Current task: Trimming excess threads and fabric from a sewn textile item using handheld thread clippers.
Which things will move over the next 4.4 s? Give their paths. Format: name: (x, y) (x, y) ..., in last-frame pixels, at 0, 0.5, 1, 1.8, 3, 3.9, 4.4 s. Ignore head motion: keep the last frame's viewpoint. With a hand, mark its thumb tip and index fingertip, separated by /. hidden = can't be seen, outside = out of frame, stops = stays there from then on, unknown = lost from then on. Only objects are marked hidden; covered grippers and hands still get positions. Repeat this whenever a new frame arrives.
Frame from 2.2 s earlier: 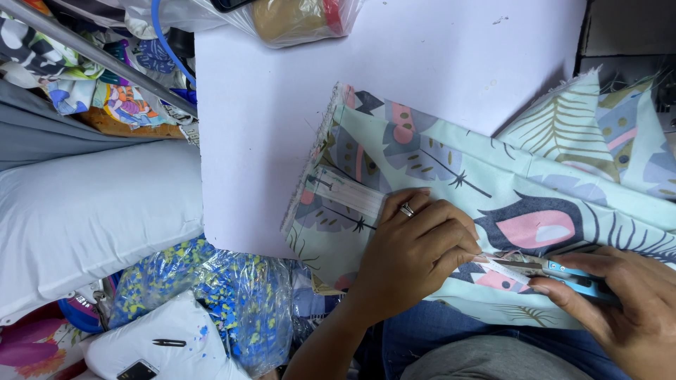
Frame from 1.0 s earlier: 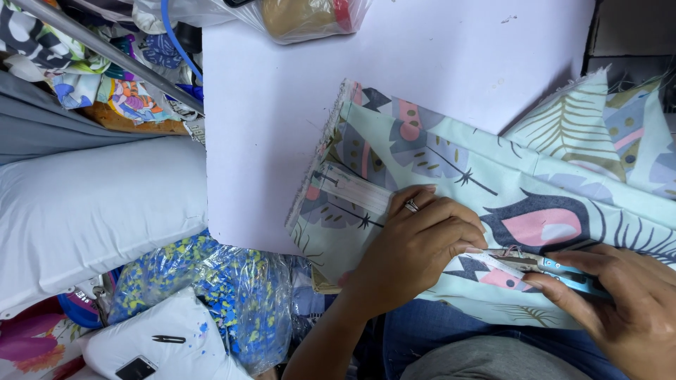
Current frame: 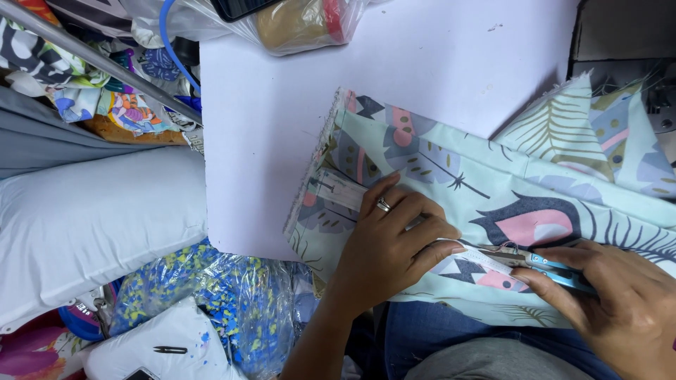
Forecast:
light blue thread clippers: (533, 262) (530, 262) (531, 261) (534, 263) (533, 263) (520, 257) (524, 254)
left hand: (461, 239)/(449, 236) (461, 240)/(451, 236) (462, 243)/(447, 233) (462, 243)/(446, 233) (461, 249)/(452, 237) (463, 254)/(458, 211) (464, 255)/(458, 211)
right hand: (517, 273)/(550, 251) (513, 273)/(545, 252) (518, 271)/(550, 249) (521, 271)/(551, 253) (522, 270)/(553, 255) (508, 268)/(545, 251) (513, 260)/(543, 247)

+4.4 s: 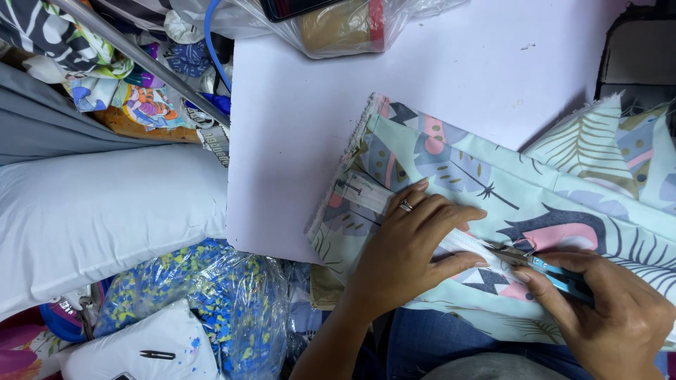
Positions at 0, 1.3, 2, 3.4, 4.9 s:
light blue thread clippers: (536, 264) (534, 263) (538, 264) (520, 258) (511, 255)
left hand: (483, 259)/(480, 216) (484, 254)/(482, 216) (482, 255)/(480, 216) (442, 234)/(443, 225) (449, 242)/(450, 193)
right hand: (525, 269)/(555, 258) (524, 266)/(557, 256) (527, 272)/(557, 258) (511, 256)/(542, 251) (499, 255)/(534, 248)

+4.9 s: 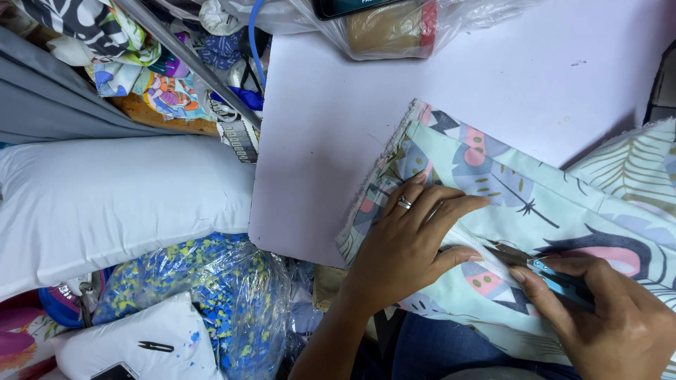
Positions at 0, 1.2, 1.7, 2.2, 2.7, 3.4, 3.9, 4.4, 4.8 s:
light blue thread clippers: (534, 266) (531, 264) (531, 262) (531, 260) (527, 254) (534, 260) (553, 280) (542, 275) (527, 271)
mint feather-print zippered fabric cover: (550, 232) (548, 231) (546, 229) (548, 226) (549, 225) (555, 230) (592, 252) (581, 241) (585, 242)
left hand: (476, 249)/(484, 199) (485, 252)/(475, 179) (486, 251)/(476, 177) (488, 250)/(480, 176) (487, 247)/(481, 174) (457, 224)/(425, 162) (439, 294)/(438, 219) (448, 244)/(447, 213) (475, 271)/(465, 204)
right hand: (522, 266)/(559, 261) (517, 265)/(560, 264) (518, 265)/(562, 263) (519, 260)/(559, 260) (513, 256)/(556, 253) (519, 260)/(556, 262) (540, 291)/(571, 274) (526, 288)/(561, 259) (507, 285)/(544, 262)

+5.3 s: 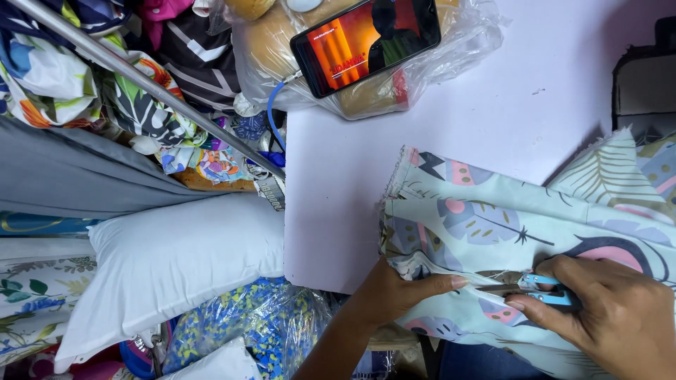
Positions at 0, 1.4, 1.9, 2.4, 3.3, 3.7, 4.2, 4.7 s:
light blue thread clippers: (528, 286) (536, 299) (537, 301) (539, 301) (538, 302) (539, 303) (541, 304) (533, 302)
mint feather-print zippered fabric cover: (550, 248) (555, 256) (561, 258) stops
left hand: (461, 282)/(459, 231) (466, 291)/(457, 233) (468, 295)/(455, 230) (470, 296)/(459, 235) (468, 295)/(457, 236) (469, 296)/(452, 232) stops
right hand: (516, 302)/(545, 274) (523, 311)/(552, 289) (521, 315)/(551, 293) (524, 317)/(552, 291) (520, 315)/(551, 292) (525, 313)/(555, 293) (527, 319)/(558, 296) (518, 316)/(548, 294)

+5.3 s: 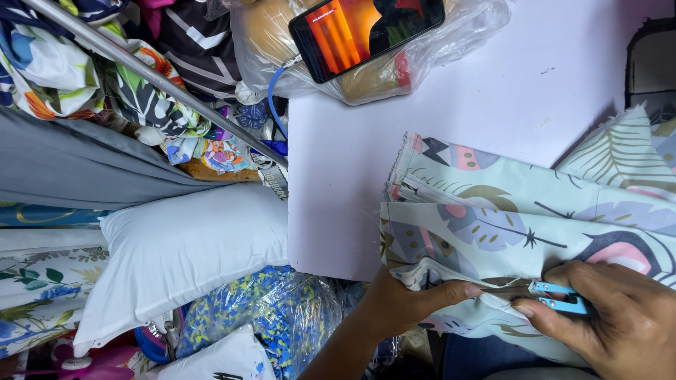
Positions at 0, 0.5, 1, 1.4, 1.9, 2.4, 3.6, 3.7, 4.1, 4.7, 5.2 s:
left hand: (473, 290)/(463, 233) (472, 289)/(459, 224) (475, 289)/(462, 226) (473, 290)/(459, 227) (473, 290)/(464, 242) (473, 292)/(461, 235) (472, 292)/(454, 230) (474, 292)/(458, 229) (471, 292)/(457, 235) (464, 290)/(452, 233) (447, 294)/(445, 262)

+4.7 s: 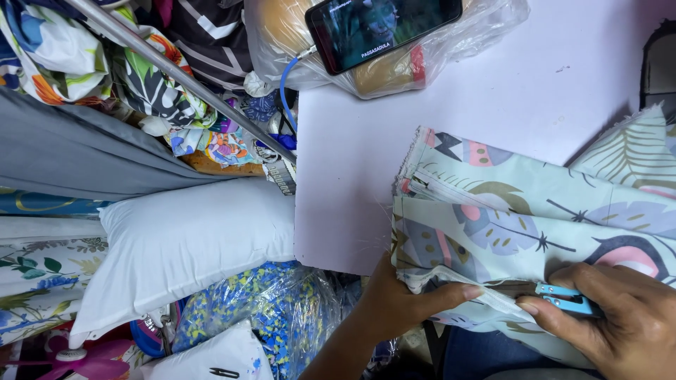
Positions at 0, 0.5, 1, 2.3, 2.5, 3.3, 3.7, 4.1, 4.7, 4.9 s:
light blue thread clippers: (541, 293) (544, 297) (541, 297) (527, 295) (523, 295) (518, 294) (517, 294) (516, 294) stops
mint feather-print zippered fabric cover: (569, 252) (567, 255) (563, 255) (559, 255) (559, 255) (556, 254) stops
left hand: (473, 290)/(460, 233) (455, 294)/(452, 262) (450, 293)/(448, 262) (453, 293)/(442, 253) (453, 296)/(442, 256) (455, 299)/(447, 256) (456, 298)/(452, 258) (458, 302)/(451, 258) (463, 307)/(457, 264) (465, 308)/(459, 264)
right hand: (526, 299)/(556, 286) (528, 308)/(557, 285) (529, 311)/(551, 288) (513, 302)/(535, 283) (508, 305)/(533, 285) (502, 307)/(528, 284) (502, 305)/(527, 285) (502, 302)/(528, 285) (493, 305)/(523, 283) (494, 308)/(522, 281)

